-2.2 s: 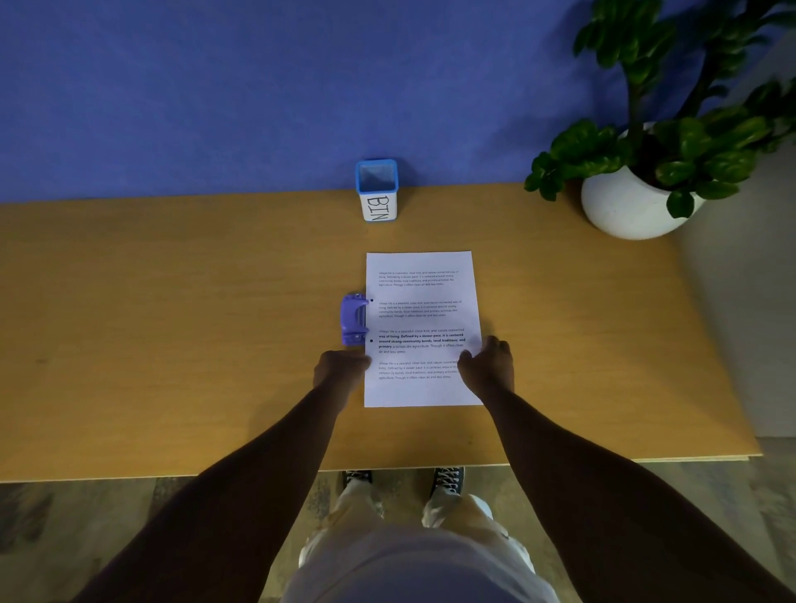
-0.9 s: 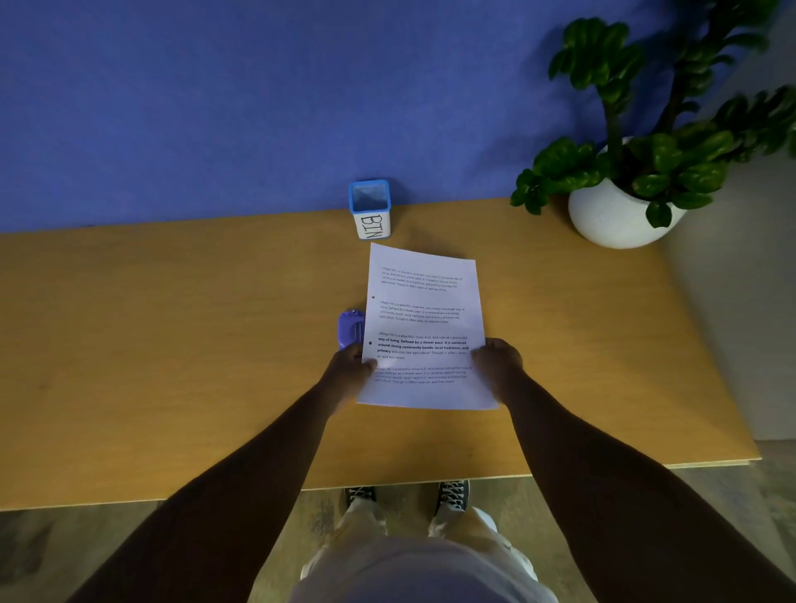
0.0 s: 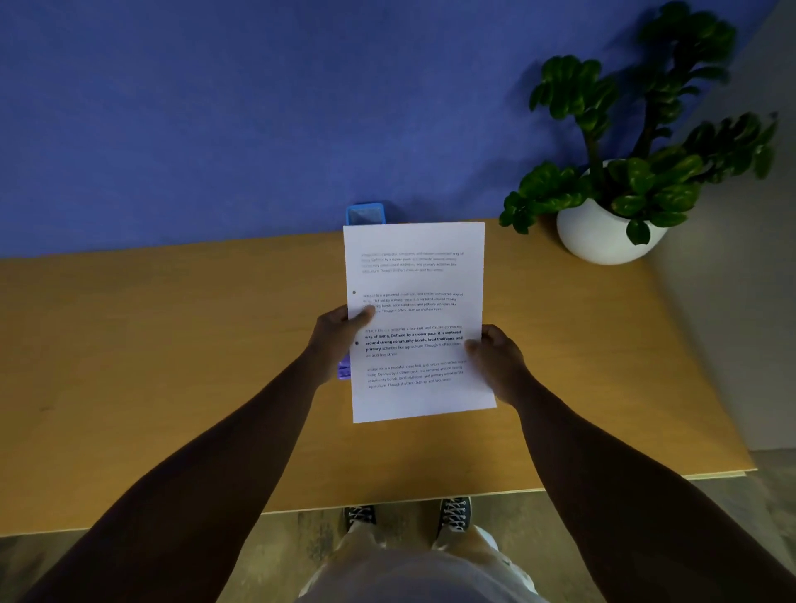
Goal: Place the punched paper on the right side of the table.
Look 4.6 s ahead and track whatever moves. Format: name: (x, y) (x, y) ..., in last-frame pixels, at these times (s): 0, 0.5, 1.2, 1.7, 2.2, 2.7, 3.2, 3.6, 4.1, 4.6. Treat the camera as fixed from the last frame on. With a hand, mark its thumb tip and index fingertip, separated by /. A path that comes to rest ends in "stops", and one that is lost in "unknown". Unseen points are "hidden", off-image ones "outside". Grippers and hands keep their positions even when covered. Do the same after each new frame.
printed white paper: (418, 320) (429, 275) (431, 309) (444, 337) (485, 315) (509, 287) stops
left hand: (372, 311)/(373, 316) (397, 297)/(393, 288) (402, 328)/(397, 314) (406, 342)/(403, 331) (444, 323)/(445, 311) (466, 287)/(464, 284) (471, 283)/(466, 279) (466, 283)/(460, 283) (435, 283)/(440, 282) (366, 306)/(364, 300)
right hand: (470, 342)/(466, 332) (467, 309)/(476, 298) (478, 336)/(483, 318) (490, 363)/(491, 345) (536, 342)/(529, 334) (557, 304)/(555, 298) (563, 297)/(561, 293) (568, 299)/(567, 291) (524, 298)/(530, 286) (457, 309)/(468, 294)

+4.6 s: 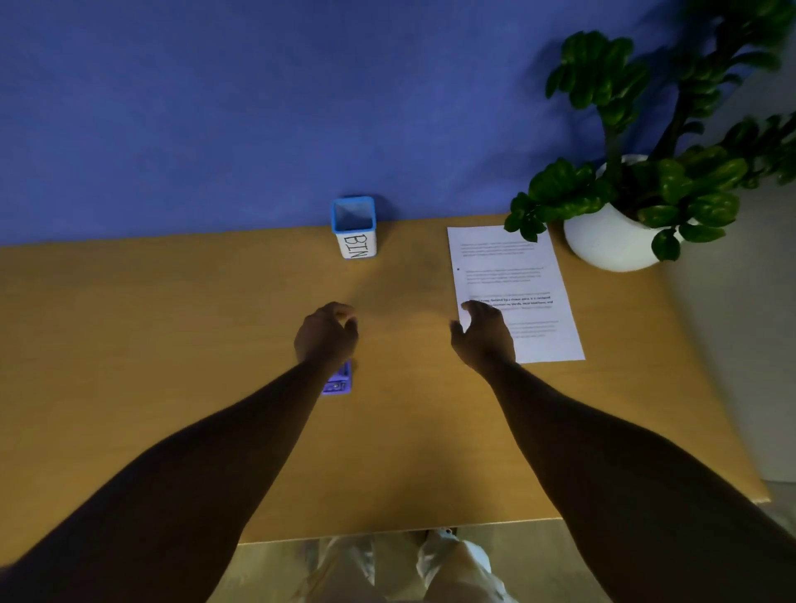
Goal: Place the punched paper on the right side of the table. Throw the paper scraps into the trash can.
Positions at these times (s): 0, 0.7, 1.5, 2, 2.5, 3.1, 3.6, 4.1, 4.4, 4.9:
purple hole puncher: (338, 378) (329, 368) (325, 366) (321, 366) (275, 361) (209, 366) (205, 368) (190, 357) stops
left hand: (351, 315)/(350, 307) (321, 354)/(316, 350) (323, 351)/(321, 366) (321, 354)/(320, 377) (272, 348)/(274, 359) (204, 353)/(201, 360) (203, 356)/(200, 361) (249, 347)/(241, 339) (291, 362)/(293, 356) (336, 390)/(333, 377)
right hand: (453, 320)/(465, 302) (395, 365)/(404, 341) (377, 370)/(392, 342) (377, 371)/(393, 342) (377, 371)/(394, 344) (377, 371)/(395, 344) (376, 372)/(394, 344) (353, 355)/(353, 348) (340, 344)/(337, 341) (342, 345)/(340, 347)

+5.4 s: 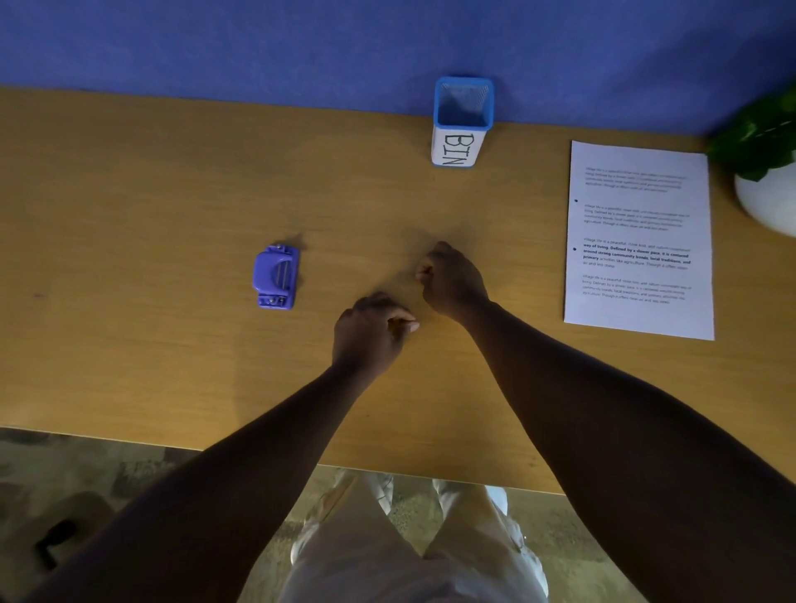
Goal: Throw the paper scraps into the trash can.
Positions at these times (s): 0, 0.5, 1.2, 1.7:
tiny white paper scrap: (415, 324) (412, 294) hidden hidden
left hand: (415, 326)/(411, 322) (409, 292)/(409, 291) (449, 95)/(443, 100) (456, 87)/(453, 95)
right hand: (424, 276)/(419, 277) (432, 264)/(428, 266) (485, 103)/(477, 106) (488, 84)/(487, 90)

